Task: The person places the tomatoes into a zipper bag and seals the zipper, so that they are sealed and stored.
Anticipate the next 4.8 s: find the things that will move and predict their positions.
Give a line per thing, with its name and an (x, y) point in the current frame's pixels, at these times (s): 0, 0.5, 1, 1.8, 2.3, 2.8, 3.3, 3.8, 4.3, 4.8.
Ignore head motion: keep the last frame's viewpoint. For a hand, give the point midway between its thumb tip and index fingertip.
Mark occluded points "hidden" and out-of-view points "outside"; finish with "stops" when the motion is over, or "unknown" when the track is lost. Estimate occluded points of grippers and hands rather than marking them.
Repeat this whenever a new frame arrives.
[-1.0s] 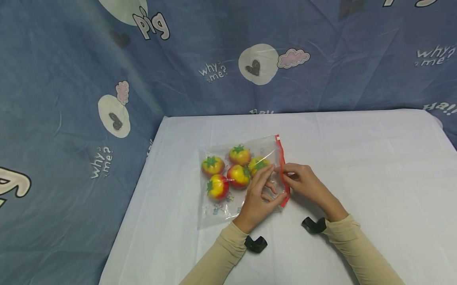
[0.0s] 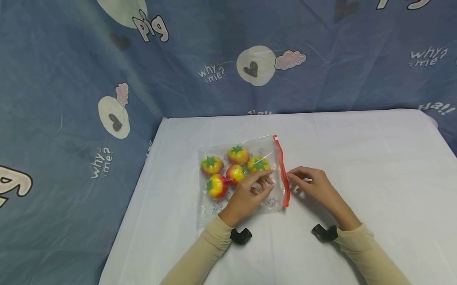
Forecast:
clear zipper bag of tomatoes with red seal: (241, 180) (242, 178) (242, 179) (244, 179) (245, 179) (246, 181) (256, 186) (271, 192) (270, 189) (270, 188)
left hand: (266, 180) (260, 161) (261, 140) (267, 135) (265, 139) (259, 135) (246, 133) (233, 143) (226, 145) (226, 141)
right hand: (279, 177) (283, 197) (281, 203) (284, 209) (285, 209) (292, 206) (307, 183) (310, 153) (303, 144) (303, 143)

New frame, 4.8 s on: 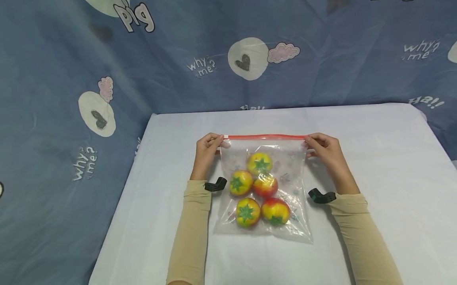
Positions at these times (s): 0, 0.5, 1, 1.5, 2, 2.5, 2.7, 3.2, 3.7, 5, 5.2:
right hand: (297, 139) (297, 140) (297, 140) (297, 139) (302, 128) (278, 118) (267, 118) (242, 125) (226, 132) (222, 138) (222, 139)

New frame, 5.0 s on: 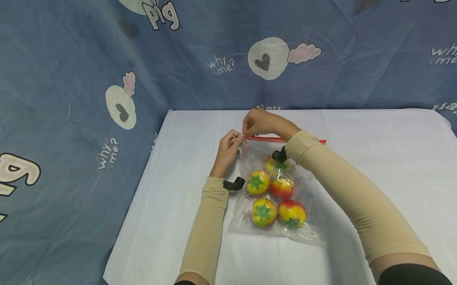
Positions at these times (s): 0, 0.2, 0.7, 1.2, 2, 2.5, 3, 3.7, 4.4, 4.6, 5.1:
right hand: (239, 136) (239, 137) (241, 138) (244, 138) (244, 139) (246, 140) (248, 141) (253, 142) (256, 143) (257, 144) (260, 145)

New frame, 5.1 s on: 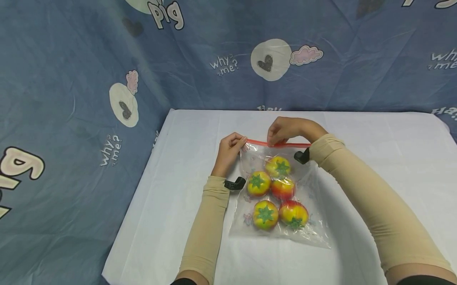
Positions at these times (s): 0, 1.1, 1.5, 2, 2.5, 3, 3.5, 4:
right hand: (262, 145) (269, 147) (273, 147) (276, 148) (280, 148) (283, 148) (286, 148) (290, 148)

